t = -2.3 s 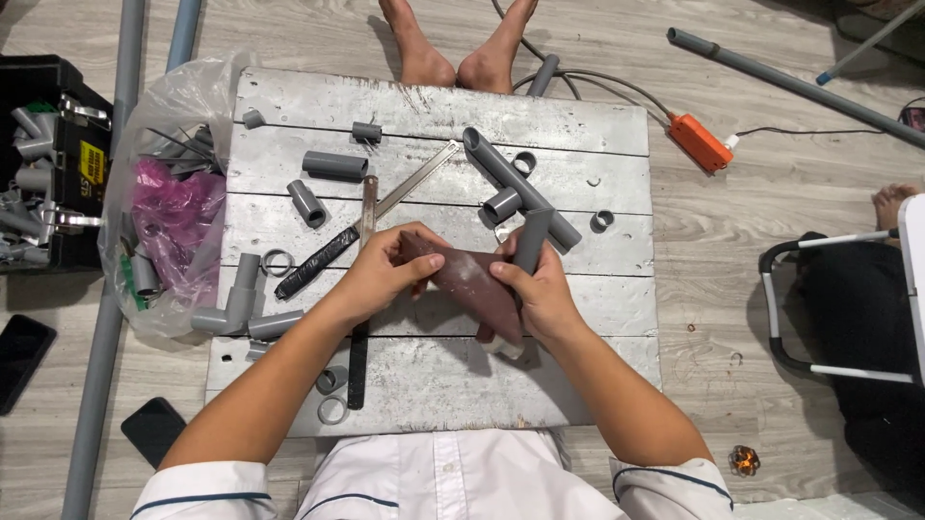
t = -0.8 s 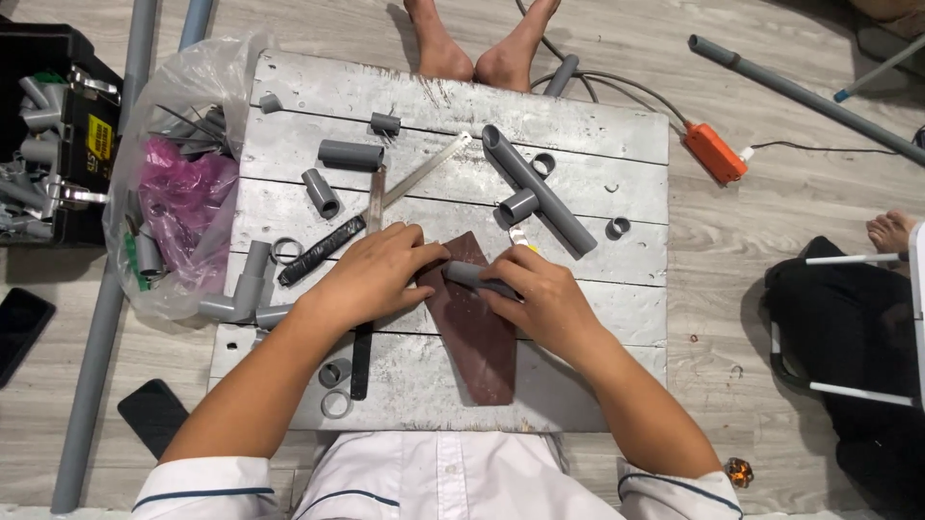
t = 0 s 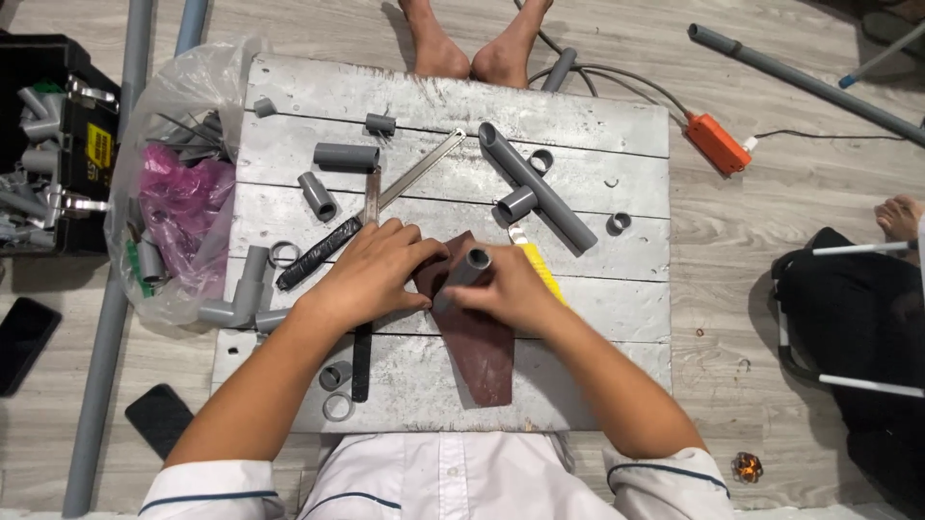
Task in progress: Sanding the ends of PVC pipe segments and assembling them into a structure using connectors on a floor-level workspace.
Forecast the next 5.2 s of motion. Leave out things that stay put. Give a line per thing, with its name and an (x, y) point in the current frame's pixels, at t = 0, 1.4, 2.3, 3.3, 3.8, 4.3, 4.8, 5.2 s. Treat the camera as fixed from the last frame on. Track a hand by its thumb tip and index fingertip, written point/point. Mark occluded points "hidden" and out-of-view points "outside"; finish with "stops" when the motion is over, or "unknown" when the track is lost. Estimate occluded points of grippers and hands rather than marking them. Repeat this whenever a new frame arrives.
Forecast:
short gray PVC pipe with angled end: (461, 279) (465, 266) (474, 241) (479, 255) (480, 259) (479, 263) (475, 263) (466, 262)
left hand: (422, 307)/(436, 255) (418, 278)/(434, 255) stops
right hand: (447, 298)/(455, 273) (447, 286)/(453, 264) (451, 256)/(462, 242) (464, 277)/(466, 256) (463, 281)/(463, 263) (465, 287)/(466, 262) (467, 284)/(468, 261) (450, 286)/(453, 264)

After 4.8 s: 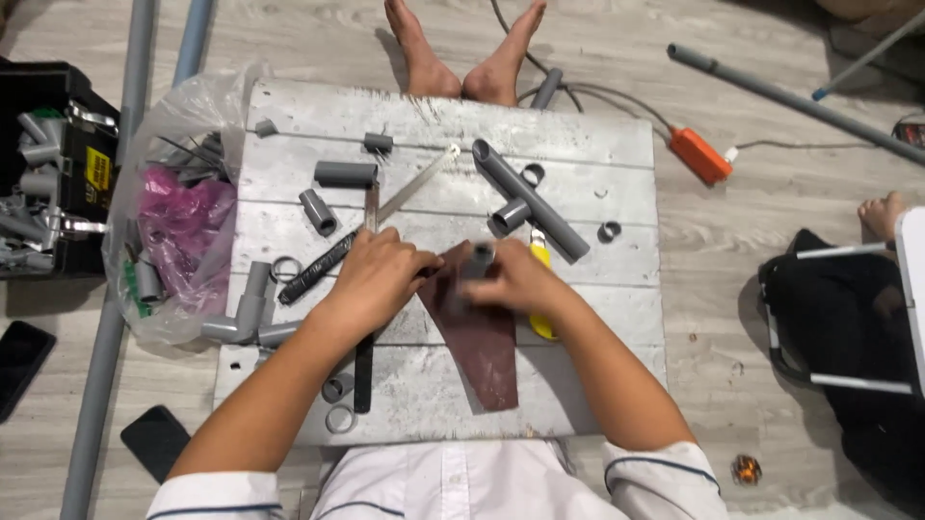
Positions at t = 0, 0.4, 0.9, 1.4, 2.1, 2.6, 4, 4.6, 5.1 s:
reddish-brown sandpaper sheet: (476, 329) (476, 329) (475, 336) (475, 336) (473, 332) (472, 338) (454, 330) stops
short gray PVC pipe with angled end: (471, 276) (463, 276) (459, 288) (462, 276) (464, 271) (457, 279) (485, 265) (484, 261) (477, 269)
left hand: (416, 284)/(431, 271) (418, 285)/(431, 269) (418, 285)/(431, 274) (419, 286)/(430, 273) (417, 285)/(431, 269) (420, 287)/(429, 275) (441, 336)/(460, 254) (433, 340)/(460, 235) (432, 341)/(459, 236)
right hand: (465, 296)/(465, 274) (448, 299)/(451, 277) (444, 308)/(447, 289) (450, 300)/(450, 278) (455, 293)/(457, 275) (442, 302)/(443, 279) (466, 280)/(469, 264) (468, 279)/(472, 262) (461, 290)/(464, 275)

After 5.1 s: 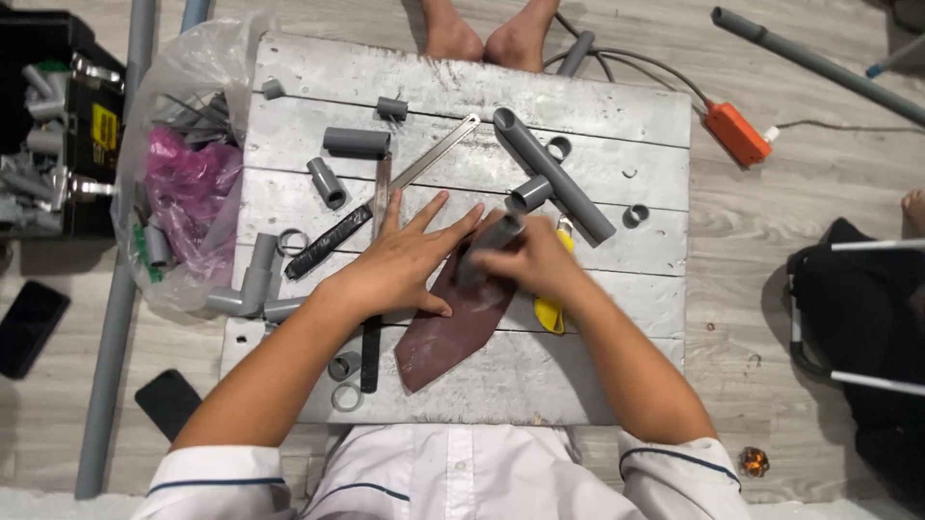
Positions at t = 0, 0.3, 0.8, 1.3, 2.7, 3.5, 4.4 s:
short gray PVC pipe with angled end: (493, 244) (493, 237) (478, 254) (482, 248) (477, 256) (559, 209) (545, 198)
left hand: (442, 317)/(474, 208) (443, 316)/(472, 208) (442, 315)/(471, 206) (441, 315)/(471, 207) (442, 318)/(470, 213) (443, 317)/(474, 217) (466, 288)/(470, 223)
right hand: (474, 266)/(478, 250) (476, 260)/(481, 244) (462, 278)/(467, 256) (461, 271)/(465, 251) (458, 282)/(460, 261) (576, 188)/(577, 179) (578, 177)/(574, 187)

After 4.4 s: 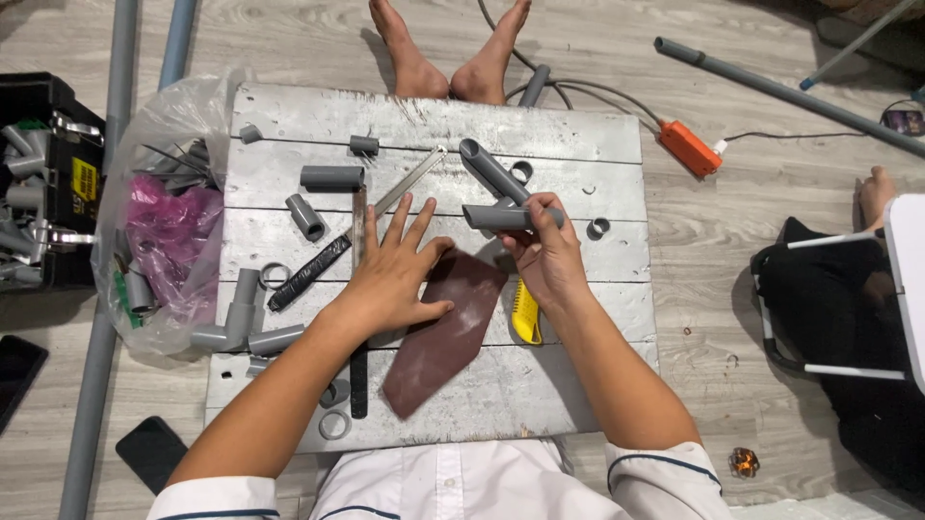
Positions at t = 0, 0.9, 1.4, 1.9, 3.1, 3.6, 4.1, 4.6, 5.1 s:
reddish-brown sandpaper sheet: (442, 328) (403, 258) (405, 252) stops
short gray PVC pipe with angled end: (510, 218) (441, 245) (423, 247) (418, 254) (429, 243) (424, 234) (428, 226) stops
left hand: (444, 308)/(445, 247) (375, 219)/(407, 235) (379, 228)/(394, 262) (381, 229)/(390, 267) (391, 238)/(409, 217) (385, 240)/(413, 248) (385, 238)/(410, 262) (381, 239)/(399, 269) (384, 233)/(408, 234)
right hand: (537, 197)/(536, 207) (454, 265)/(450, 233) (441, 272)/(429, 231) (437, 282)/(423, 240) (434, 272)/(428, 227) (430, 260)/(424, 217) (438, 255)/(428, 215) (437, 256)/(424, 215) (442, 253)/(438, 232)

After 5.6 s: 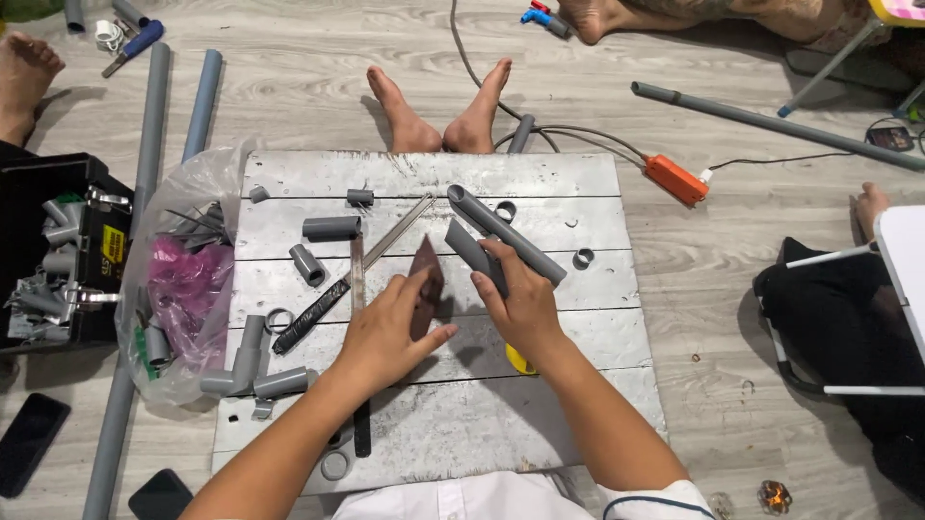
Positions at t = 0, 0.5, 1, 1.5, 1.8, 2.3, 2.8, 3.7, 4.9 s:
reddish-brown sandpaper sheet: (425, 285) (413, 274) (434, 307) (437, 296) (418, 289) (422, 270) (416, 283) (410, 278) (423, 276)
short gray PVC pipe with angled end: (474, 254) (484, 260) (472, 275) (487, 270) (459, 281) (426, 297) (425, 303) (437, 301) (425, 317)
left hand: (448, 331)/(428, 273) (413, 307)/(406, 236) (448, 333)/(446, 288) (429, 299)/(435, 277) (403, 278)/(407, 271) (396, 282)/(413, 268) (387, 279)/(407, 268) (387, 279)/(396, 260) (399, 290)/(409, 280)
right hand: (476, 276)/(481, 244) (479, 276)/(488, 255) (440, 302)/(453, 286) (445, 299)/(459, 275) (449, 293)/(467, 275) (434, 307)/(443, 292) (433, 312)/(442, 299) (449, 308)/(458, 298) (429, 329)/(445, 309)

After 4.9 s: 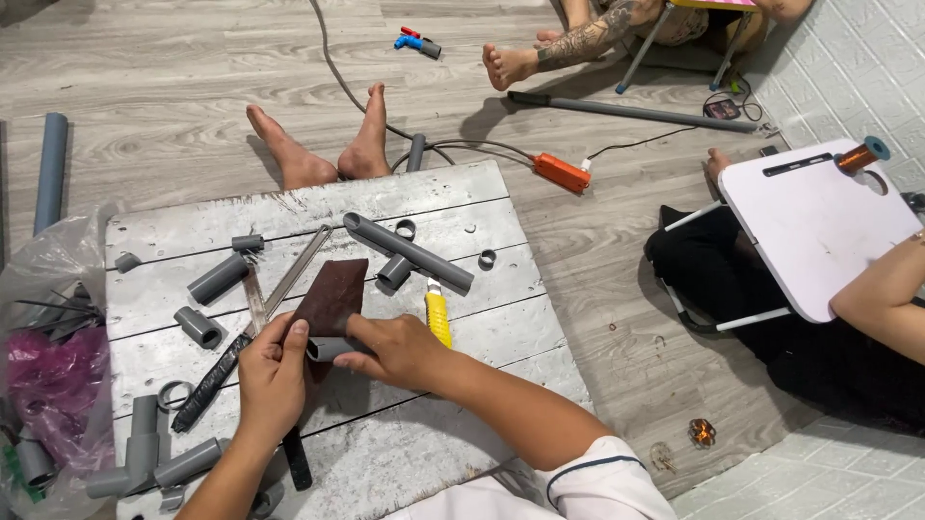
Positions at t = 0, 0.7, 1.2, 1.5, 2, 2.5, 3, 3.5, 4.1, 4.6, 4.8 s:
reddish-brown sandpaper sheet: (328, 308) (329, 311) (331, 313) (334, 315) (334, 322) (336, 320) (337, 324) (338, 322) (329, 318) (339, 322) (340, 329)
short gray PVC pipe with angled end: (335, 350) (342, 343) (353, 338) (354, 339) (354, 346) (355, 343) (358, 346) (362, 347) (364, 330) (390, 325) (395, 324)
left hand: (303, 327)/(314, 315) (304, 328)/(316, 314) (332, 343)/(322, 322) (334, 346)/(322, 322) (335, 353)/(320, 327) (334, 347)/(327, 328) (335, 353)/(331, 333) (335, 350)/(331, 331) (296, 331)/(323, 312) (314, 332)/(337, 311) (320, 335)/(341, 314)
right hand: (341, 360)/(356, 337) (349, 354)/(367, 331) (354, 351)/(375, 329) (354, 353)/(375, 329) (356, 358)/(375, 335) (353, 359)/(372, 332) (357, 361)/(373, 336) (360, 363)/(373, 334) (365, 347)/(374, 324) (390, 342)/(401, 324) (399, 340)/(410, 323)

